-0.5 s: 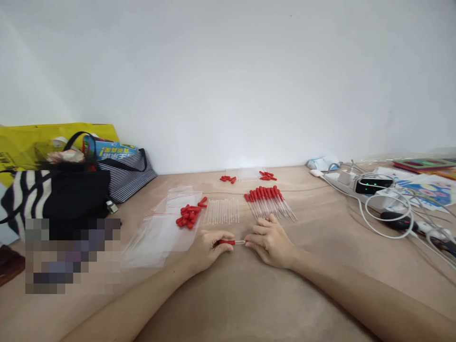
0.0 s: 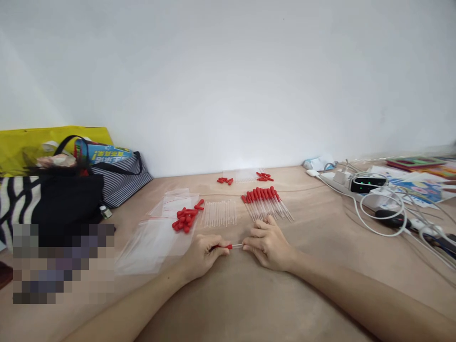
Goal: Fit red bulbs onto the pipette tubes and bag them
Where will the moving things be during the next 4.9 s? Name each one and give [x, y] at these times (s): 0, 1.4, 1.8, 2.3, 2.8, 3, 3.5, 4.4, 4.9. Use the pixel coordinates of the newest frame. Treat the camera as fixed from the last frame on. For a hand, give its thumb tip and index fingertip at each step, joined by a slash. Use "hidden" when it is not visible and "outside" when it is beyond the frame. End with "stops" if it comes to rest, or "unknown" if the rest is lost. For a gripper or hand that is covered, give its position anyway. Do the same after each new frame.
red rubber bulb: [226, 247] [246, 195] hidden hidden hidden hidden hidden hidden hidden
red rubber bulb: [200, 202] [200, 202] [200, 202] [202, 195] [204, 188] [223, 233] [223, 246] [227, 235] [227, 242]
clear pipette tube: hidden hidden hidden hidden hidden [253, 215] [242, 229] [240, 234] [241, 241]
left hand: [228, 247]/[229, 257] [227, 244]/[229, 246] [222, 232]/[221, 236] [203, 205]/[201, 202] [206, 193]/[208, 190] [222, 236]/[224, 234] [226, 247]/[232, 242] [227, 237]/[232, 240] [229, 243]/[233, 248]
right hand: [245, 246]/[246, 248] [249, 204]/[251, 200] [241, 207]/[243, 209] [237, 210]/[239, 212] [244, 205]/[247, 207] [254, 221]/[253, 223] [253, 234]/[247, 233] [248, 238]/[244, 238] [248, 243]/[242, 242]

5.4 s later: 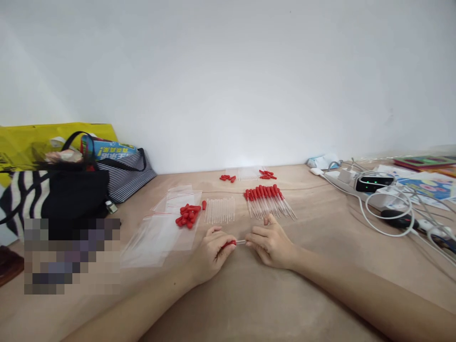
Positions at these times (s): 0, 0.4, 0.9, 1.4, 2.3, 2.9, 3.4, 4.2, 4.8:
red rubber bulb: [230, 243] [231, 246] [231, 230] [243, 195] [238, 197] stops
clear pipette tube: [243, 242] [242, 244] [246, 235] hidden hidden hidden hidden [241, 211] [241, 211]
red rubber bulb: [204, 205] [204, 205] [204, 205] [204, 205] [204, 205] [203, 205] [211, 203] [227, 249] [228, 234]
clear pipette tube: hidden hidden hidden hidden hidden hidden [238, 191] [245, 233] [244, 232]
left hand: [234, 244]/[237, 248] [235, 246]/[240, 252] [225, 234]/[227, 221] [225, 237]/[225, 242] [225, 238]/[225, 242] [208, 202]/[200, 203] [213, 201]/[212, 202] [227, 256]/[235, 241] [232, 238]/[235, 238]
right hand: [250, 242]/[247, 245] [247, 244]/[247, 249] [254, 240]/[247, 238] [245, 206]/[243, 204] [239, 207]/[240, 208] [232, 205]/[236, 207] [241, 199]/[243, 202] [254, 236]/[253, 238] [253, 237]/[251, 238]

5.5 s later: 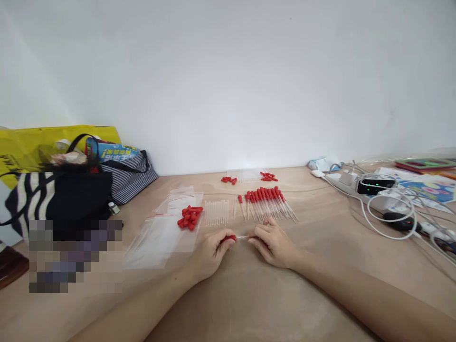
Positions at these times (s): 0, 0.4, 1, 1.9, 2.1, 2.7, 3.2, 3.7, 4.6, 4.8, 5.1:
red rubber bulb: [231, 238] [230, 241] [230, 245] [230, 223] [251, 201] [249, 194] hidden hidden hidden hidden hidden
clear pipette tube: [244, 237] [244, 239] [244, 243] [245, 228] [256, 213] hidden hidden hidden hidden hidden hidden
red rubber bulb: hidden hidden hidden hidden hidden hidden hidden hidden [199, 201] [215, 213] [226, 239]
left hand: [234, 239]/[236, 244] [234, 242]/[236, 248] [236, 245]/[237, 251] [224, 232]/[225, 219] [225, 238]/[226, 231] [227, 238]/[228, 240] [227, 238]/[228, 240] [226, 240]/[228, 242] [202, 202]/[197, 205] [215, 217]/[214, 208] [230, 242]/[230, 243]
right hand: [252, 241]/[250, 243] [253, 240]/[250, 243] [253, 243]/[251, 246] [253, 235]/[246, 231] [259, 216]/[255, 209] [254, 204]/[252, 204] [246, 202]/[247, 205] [235, 205]/[237, 208] [265, 224]/[268, 230] [265, 226]/[265, 230] [264, 229]/[258, 229]

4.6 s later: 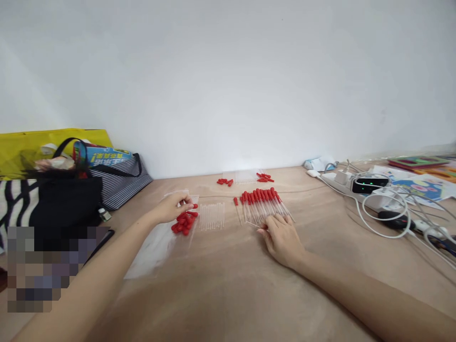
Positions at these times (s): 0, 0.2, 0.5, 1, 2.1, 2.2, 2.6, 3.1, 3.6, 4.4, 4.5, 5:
red rubber bulb: [194, 206] [210, 218] [222, 245] [222, 246] [225, 251] [224, 252] [224, 254] [225, 253] [230, 219] [240, 200] [239, 200] hidden
clear pipette tube: [254, 225] [252, 228] [252, 229] [243, 238] [239, 250] [238, 249] [238, 251] [236, 251] [244, 227] hidden hidden hidden
left hand: [197, 207]/[191, 210] [209, 222]/[209, 214] [225, 249]/[225, 249] [227, 245]/[230, 248] [228, 251]/[231, 257] [229, 252]/[232, 258] [230, 254]/[232, 260] [230, 254]/[233, 260] [217, 239]/[216, 229] [223, 251]/[222, 255] [224, 250]/[223, 255] [191, 221]/[193, 220]
right hand: [261, 228]/[264, 234] [261, 230]/[261, 234] [260, 233]/[255, 233] [252, 242]/[249, 242] [245, 249]/[242, 252] [245, 249]/[242, 253] [245, 250]/[243, 256] [239, 250]/[237, 256] [250, 233]/[244, 231] [241, 211]/[243, 208] [239, 211]/[240, 209] [223, 212]/[229, 216]

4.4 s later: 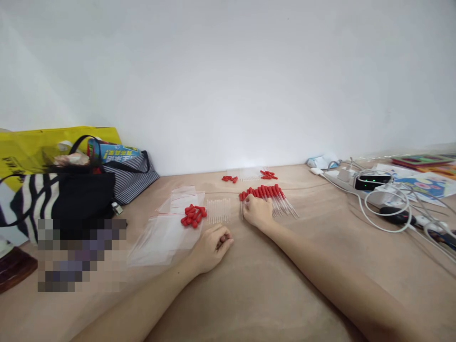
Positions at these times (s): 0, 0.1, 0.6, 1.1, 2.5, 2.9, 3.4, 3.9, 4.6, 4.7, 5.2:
red rubber bulb: hidden hidden hidden [204, 211] [234, 234] [234, 234] [232, 241] [233, 244] [240, 213] [247, 199] [246, 193]
clear pipette tube: hidden hidden hidden [228, 202] [248, 233] [247, 233] [247, 239] [245, 243] [252, 220] [255, 209] hidden
left hand: [231, 241]/[230, 245] [231, 240]/[230, 244] [199, 214]/[200, 213] [203, 213]/[205, 215] [235, 236]/[240, 235] [234, 236]/[240, 236] [237, 241]/[239, 246] [238, 245]/[241, 249] [224, 234]/[226, 217] [222, 236]/[225, 221] [224, 239]/[228, 236]
right hand: [247, 205]/[248, 202] [245, 205]/[245, 204] [229, 206]/[235, 210] [228, 206]/[233, 208] [259, 236]/[252, 236] [257, 237]/[250, 236] [256, 240]/[248, 242] [252, 243]/[246, 246] [257, 226]/[250, 224] [256, 214]/[250, 206] [250, 202]/[250, 201]

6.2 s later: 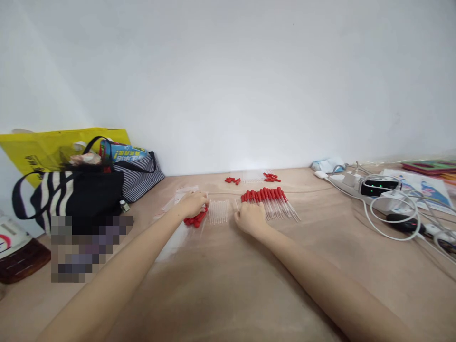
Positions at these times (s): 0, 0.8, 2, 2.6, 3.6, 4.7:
red rubber bulb: [206, 205] [230, 238] [234, 235] [235, 241] [233, 243] [244, 198]
clear pipette tube: [236, 206] [250, 231] [248, 234] [247, 239] [245, 241] hidden
left hand: [205, 210]/[207, 211] [221, 244]/[229, 240] [237, 237]/[241, 242] [239, 241]/[241, 248] [242, 243]/[241, 251] [211, 218]/[211, 211]
right hand: [237, 213]/[242, 215] [264, 233]/[255, 233] [256, 239]/[251, 240] [255, 238]/[252, 241] [248, 241]/[251, 248] [248, 211]/[244, 206]

